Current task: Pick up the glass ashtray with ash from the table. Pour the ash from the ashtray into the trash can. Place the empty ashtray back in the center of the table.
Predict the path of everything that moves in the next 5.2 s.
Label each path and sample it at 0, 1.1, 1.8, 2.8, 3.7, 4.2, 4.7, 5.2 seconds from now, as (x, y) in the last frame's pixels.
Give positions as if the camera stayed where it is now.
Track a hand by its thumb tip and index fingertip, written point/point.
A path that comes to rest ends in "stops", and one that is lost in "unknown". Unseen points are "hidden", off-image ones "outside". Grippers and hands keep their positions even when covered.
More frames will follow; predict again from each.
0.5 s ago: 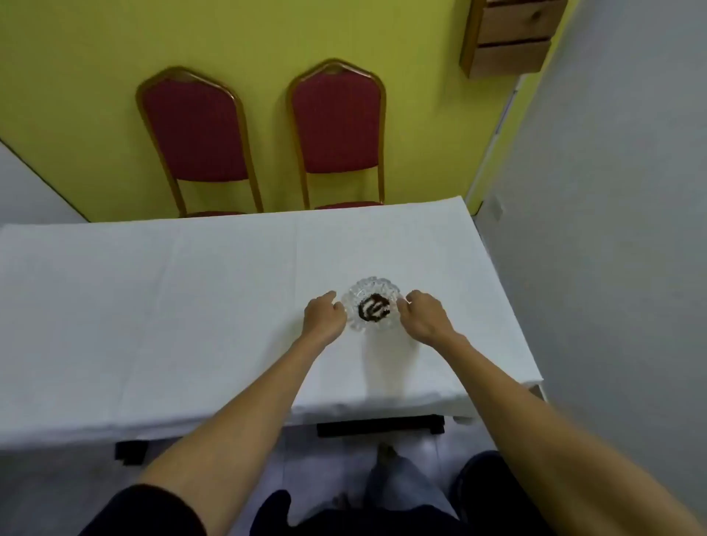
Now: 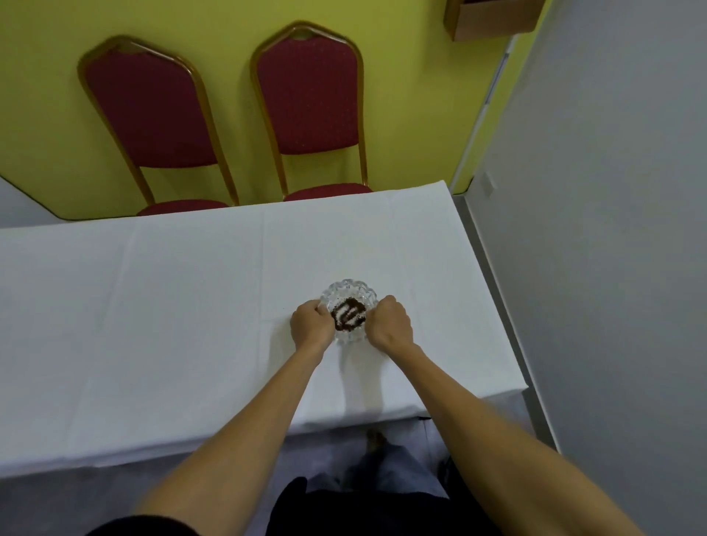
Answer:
clear scalloped glass ashtray: (349, 309) outside (507, 531) (483, 496) (477, 489) (472, 482) stops
left hand: (315, 310)/(319, 322) (533, 525)/(526, 520) (508, 500)/(492, 502) (487, 469)/(484, 471) (469, 465)/(476, 451) stops
right hand: (376, 314)/(383, 313) outside outside (467, 509)/(479, 510) (489, 498)/(480, 497) (483, 492)/(477, 488) stops

